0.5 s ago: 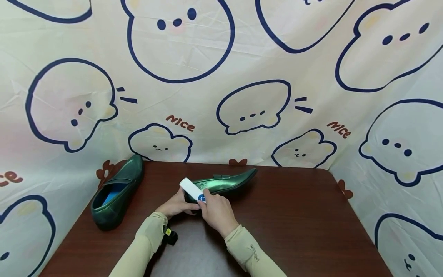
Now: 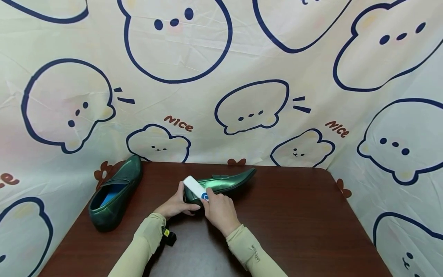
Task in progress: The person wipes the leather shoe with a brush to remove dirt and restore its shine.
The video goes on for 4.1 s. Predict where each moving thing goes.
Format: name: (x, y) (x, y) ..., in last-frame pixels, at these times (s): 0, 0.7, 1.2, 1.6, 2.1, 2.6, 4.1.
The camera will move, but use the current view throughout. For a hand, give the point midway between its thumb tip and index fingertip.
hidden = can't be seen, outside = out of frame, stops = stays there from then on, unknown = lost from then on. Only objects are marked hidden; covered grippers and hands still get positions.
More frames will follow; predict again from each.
white and blue shoe brush: (201, 193) (214, 188) (202, 194) (225, 186) (200, 196) (221, 187) (225, 185)
right hand: (201, 198) (212, 194) (203, 199) (222, 192) (201, 202) (218, 192) (223, 192)

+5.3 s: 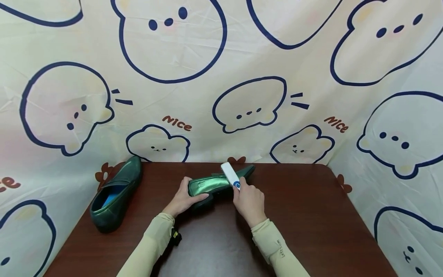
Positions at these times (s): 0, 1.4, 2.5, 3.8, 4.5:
white and blue shoe brush: (235, 181) (240, 179) (225, 184) (240, 179) (227, 183)

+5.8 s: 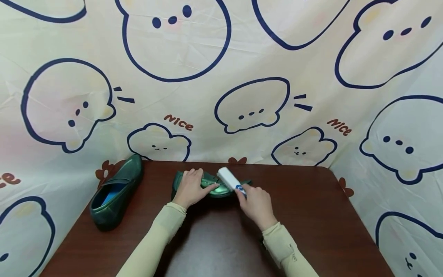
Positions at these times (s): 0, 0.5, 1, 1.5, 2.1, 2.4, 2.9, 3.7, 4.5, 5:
white and blue shoe brush: (235, 185) (242, 186) (235, 187) (249, 184) (233, 188) (246, 184) (252, 183) (238, 184) (233, 190) (248, 183)
left hand: (206, 185) (206, 185) (207, 184) (207, 183) (207, 183) (207, 185) (205, 190) (210, 195) stops
right hand: (234, 190) (241, 192) (235, 192) (247, 188) (232, 192) (243, 188) (249, 188) (236, 189) (232, 197) (246, 190)

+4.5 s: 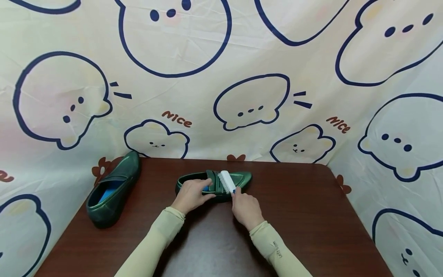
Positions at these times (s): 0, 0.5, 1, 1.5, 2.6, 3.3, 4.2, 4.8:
white and blue shoe brush: (232, 188) (247, 180) (236, 187) (253, 180) (253, 180) (232, 183) (248, 174) (239, 179)
right hand: (231, 194) (244, 188) (235, 193) (250, 185) (250, 185) (230, 189) (244, 180) (237, 184)

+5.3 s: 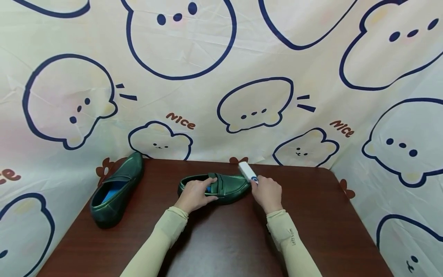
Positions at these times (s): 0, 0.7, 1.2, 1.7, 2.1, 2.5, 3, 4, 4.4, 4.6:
shiny green leather loafer: (217, 188) (217, 188) (217, 188) (216, 188) (216, 189) (216, 187) (219, 174) stops
white and blue shoe brush: (252, 177) (248, 180) (257, 179) (256, 179) (258, 177) (256, 177) (247, 172) (194, 186) stops
left hand: (213, 189) (213, 189) (213, 189) (204, 177) (182, 179) (182, 176) (181, 177) (181, 190) stops
right hand: (249, 183) (246, 186) (254, 185) (254, 185) (256, 184) (254, 183) (243, 178) (194, 191) stops

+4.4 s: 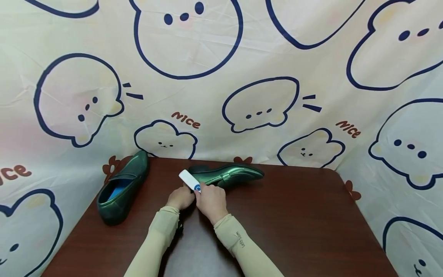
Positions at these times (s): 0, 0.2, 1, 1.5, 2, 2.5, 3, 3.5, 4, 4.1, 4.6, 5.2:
white and blue shoe brush: (195, 185) (198, 184) (214, 176) (199, 184) (219, 177) (201, 184) (218, 177) (220, 177) (217, 180) (213, 182) (229, 177) (213, 183)
right hand: (195, 190) (197, 190) (213, 181) (196, 184) (214, 178) (199, 184) (213, 178) (216, 178) (213, 180) (210, 182) (223, 179) (210, 184)

